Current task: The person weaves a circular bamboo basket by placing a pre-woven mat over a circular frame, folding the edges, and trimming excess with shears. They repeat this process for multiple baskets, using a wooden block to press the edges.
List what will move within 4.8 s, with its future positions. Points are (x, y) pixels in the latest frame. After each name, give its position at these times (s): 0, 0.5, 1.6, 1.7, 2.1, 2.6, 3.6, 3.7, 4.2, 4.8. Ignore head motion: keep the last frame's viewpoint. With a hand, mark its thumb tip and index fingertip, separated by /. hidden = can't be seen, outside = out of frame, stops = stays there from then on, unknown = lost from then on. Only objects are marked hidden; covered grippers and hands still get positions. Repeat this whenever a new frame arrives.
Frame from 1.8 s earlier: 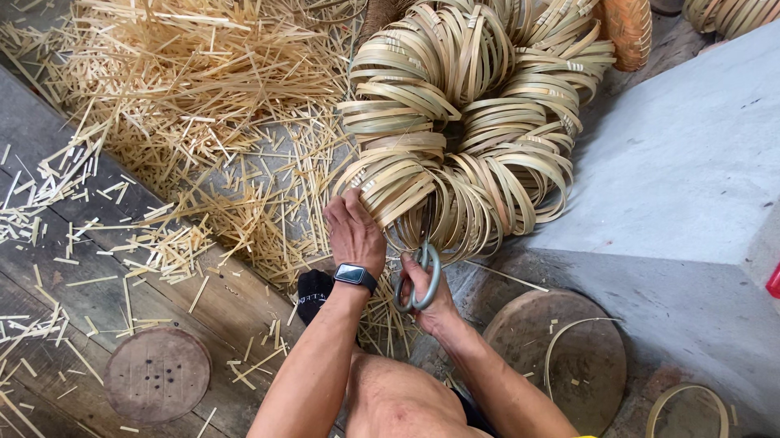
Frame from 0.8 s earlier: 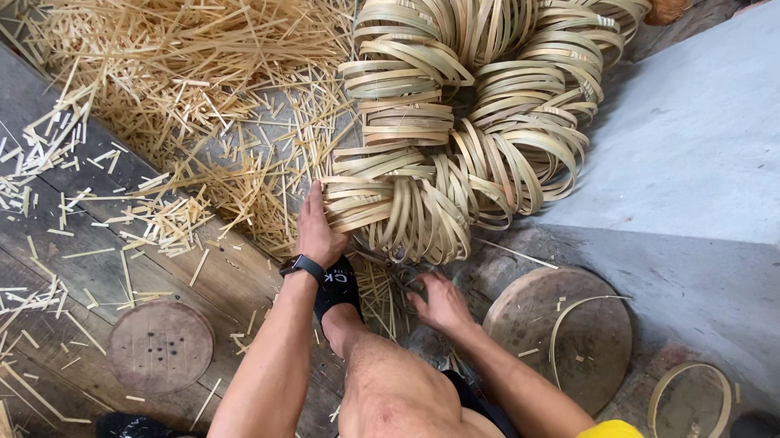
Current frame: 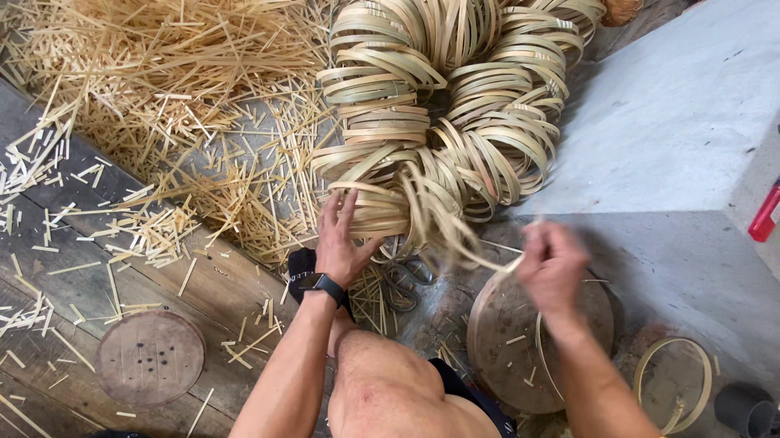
round wooden mould block: (150, 358) (150, 358) (150, 358) (150, 358) (150, 358) (150, 358) (150, 358) (150, 358) (147, 363) (170, 344)
bamboo hoop: (469, 237) (423, 244) outside stops
bamboo hoop: hidden hidden (417, 223) (431, 209) (431, 190) (414, 223) (450, 174) stops
large bundle of bamboo hoops: (445, 116) (448, 124) (446, 117) (447, 119) (433, 101) stops
left hand: (381, 241)/(354, 187) (377, 244)/(354, 198) (374, 251)/(360, 203) (374, 245)/(361, 201) (388, 221)/(374, 178) (352, 210)/(365, 206) (158, 306)/(107, 311) (137, 341)/(80, 361) (159, 372)/(114, 389) (180, 369)/(146, 362)
right hand: (531, 229)/(525, 230) (460, 220)/(469, 228) (421, 201)/(408, 202) (444, 181)/(427, 185) (474, 152)/(462, 137) (447, 171)/(437, 164) (424, 229)/(444, 194) (375, 292)/(366, 251) (389, 218)/(352, 217) (386, 241)/(362, 217)

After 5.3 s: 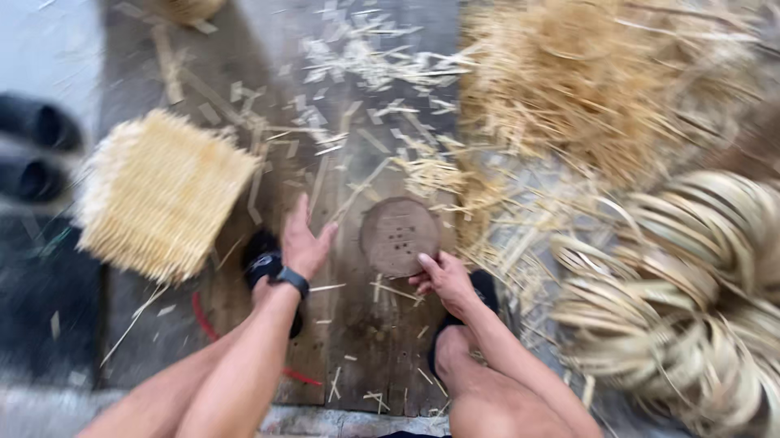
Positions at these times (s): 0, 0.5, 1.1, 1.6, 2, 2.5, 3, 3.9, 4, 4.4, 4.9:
woven bamboo mat: (167, 195) (169, 190) (402, 227) (404, 227) (413, 231) stops
bamboo hoop: hidden (618, 219) (618, 219) (618, 219) (628, 218) (558, 173) (472, 212) (465, 294) (454, 276) hidden hidden
left hand: (328, 225)/(299, 193) (201, 216)/(174, 186) (390, 273)/(396, 239) (363, 234)/(352, 222) (349, 209)/(316, 192) (447, 206)/(447, 181) (465, 234)/(473, 229) (381, 194)/(430, 247) (373, 195)/(433, 222) (381, 189)/(375, 199) (327, 177)/(330, 180)
right hand: (419, 256)/(414, 261) (437, 273)/(431, 273) (439, 232)/(443, 223) (451, 229)/(464, 215) (640, 223)/(661, 214) (625, 193)/(622, 189) (496, 286)/(513, 227) (442, 254)/(450, 238) (454, 254)/(468, 219) (402, 304)/(422, 234) (689, 211)/outside

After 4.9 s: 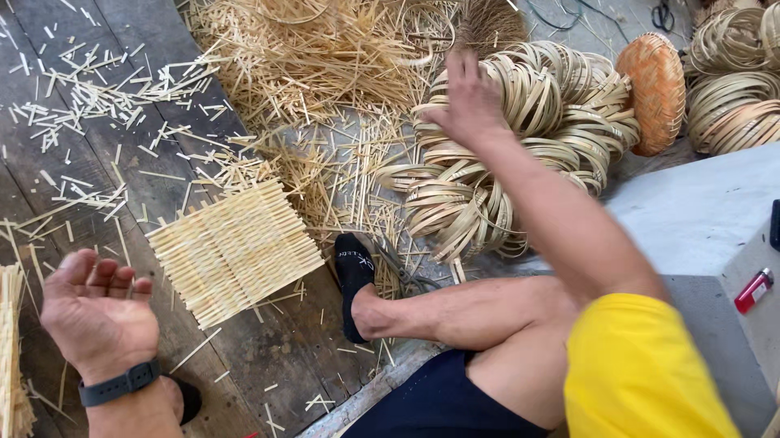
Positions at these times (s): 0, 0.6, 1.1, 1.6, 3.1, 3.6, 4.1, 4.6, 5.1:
bamboo hoop: (508, 208) (498, 205) (385, 270) (307, 314) (253, 261) (231, 250) (245, 257) stops
left hand: (74, 258)/(87, 260) (157, 254)/(159, 251) (273, 223)/(287, 217) (191, 228)/(241, 281) (163, 251)/(184, 270) (154, 261)/(167, 262) (194, 275)/(190, 273) (199, 277)/(192, 277) (202, 281)/(193, 279)
right hand: (424, 125)/(459, 74) (481, 188)/(470, 187) (366, 203)/(353, 202) (246, 282)/(242, 271) (294, 183)/(293, 216) (275, 215)/(274, 208) (276, 230)/(279, 222) (277, 229)/(280, 226) (282, 232)/(283, 227)

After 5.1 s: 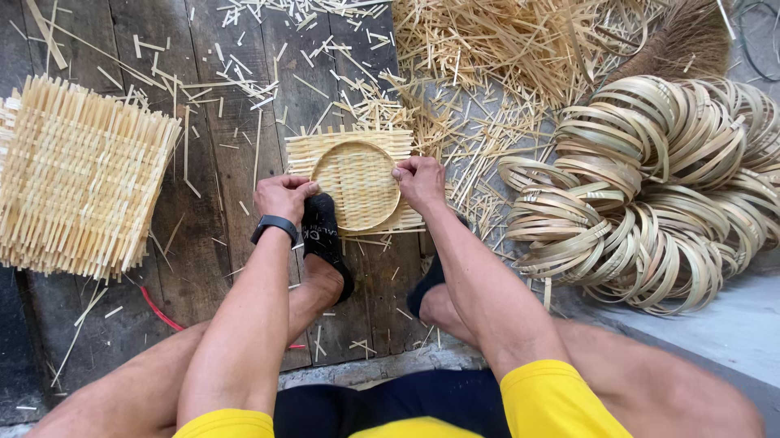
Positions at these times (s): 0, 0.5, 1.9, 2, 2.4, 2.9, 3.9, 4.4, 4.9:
grey metal shears: (475, 247) (475, 247) (475, 247) (475, 247) (475, 247) (481, 266) (456, 172) (451, 163) (447, 158)
round wooden mould block: hidden hidden hidden hidden (379, 191) (385, 163) (380, 162) (390, 165) (387, 167)
woven bamboo mat: (353, 181) (348, 180) (363, 164) (366, 164) (396, 193) (403, 140) (393, 138) (405, 141) (403, 142)
bamboo hoop: (355, 185) (353, 189) (357, 180) (356, 175) (376, 193) (381, 163) (378, 163) (388, 166) (384, 168)
left hand: (313, 188)/(305, 182) (312, 183)/(305, 180) (360, 146)/(351, 139) (364, 154)/(353, 132) (367, 238)/(373, 224) (404, 184)/(371, 133) (395, 180)/(359, 138) (403, 190)/(371, 141) (392, 192)/(386, 137)
right hand: (396, 173)/(398, 169) (387, 176)/(395, 166) (413, 112)/(409, 116) (478, 122)/(483, 128) (486, 278)/(490, 284) (471, 298)/(474, 299) (444, 196)/(469, 195) (464, 177)/(472, 172) (458, 177)/(473, 165)

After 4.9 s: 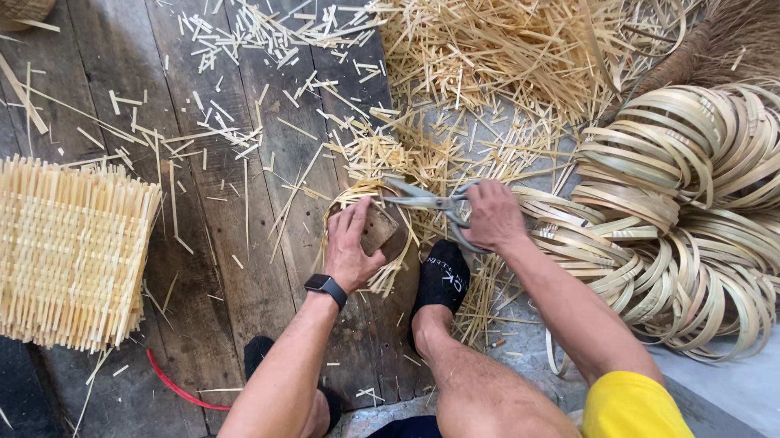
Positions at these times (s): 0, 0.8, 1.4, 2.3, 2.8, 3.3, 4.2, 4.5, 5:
grey metal shears: (442, 204) (432, 205) (415, 204) (409, 203) (406, 203) (411, 201) (464, 167) (465, 173) (465, 173)
round wooden mould block: (372, 227) (365, 224) (360, 231) (365, 236) (355, 231) (353, 235) (369, 237) (377, 237) (376, 237)
woven bamboo mat: (369, 231) (361, 228) (358, 232) (362, 236) (354, 233) (352, 236) (368, 238) (377, 235) (377, 235)
bamboo hoop: (369, 229) (362, 225) (359, 231) (362, 236) (353, 232) (352, 235) (368, 237) (377, 234) (377, 234)
left hand: (380, 252)/(367, 197) (385, 252)/(369, 203) (391, 247)/(356, 203) (365, 266)/(394, 237) (374, 257)/(364, 208) (357, 269)/(365, 223) (359, 220)/(328, 203) (370, 199)/(362, 190) (365, 190)/(359, 184)
right hand: (460, 217)/(476, 203) (452, 208)/(462, 206) (430, 218)/(450, 198) (437, 210)/(447, 198) (437, 204)/(447, 198) (442, 197)/(447, 195) (450, 210)/(477, 186) (407, 223)/(413, 216) (408, 226)/(415, 220)

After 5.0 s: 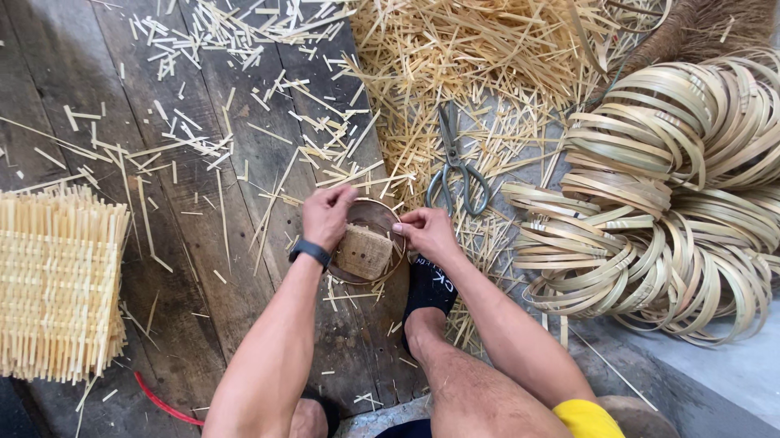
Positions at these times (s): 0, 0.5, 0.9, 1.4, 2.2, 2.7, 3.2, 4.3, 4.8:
round wooden mould block: (362, 243) (357, 242) (363, 235) (360, 239) (355, 242) (399, 255) (389, 263) (308, 236) hidden
woven bamboo mat: (362, 242) (357, 242) (362, 238) (359, 243) (331, 243) (323, 264) (41, 6) hidden hidden
woven bamboo mat: (56, 285) (56, 285) (56, 285) (56, 285) (56, 285) (56, 285) (56, 285) (11, 240) (310, 238)
bamboo hoop: (362, 241) (357, 242) (362, 238) (359, 243) (329, 242) (323, 264) (41, 6) hidden hidden
left hand: (348, 194)/(342, 188) (320, 242)/(315, 240) (331, 259)/(338, 252) (345, 266)/(345, 257) (333, 251)/(319, 225) (289, 261)/(293, 264) (294, 214)/(315, 225) (74, 279)/(62, 261) (271, 264)/(227, 249)
right hand: (395, 228)/(402, 221) (393, 238)/(394, 231) (395, 242)/(392, 243) (392, 248)/(389, 253) (351, 262)/(380, 219) (414, 263)/(407, 233) (405, 265)/(397, 227) (374, 237)/(365, 235) (351, 233)/(352, 217)

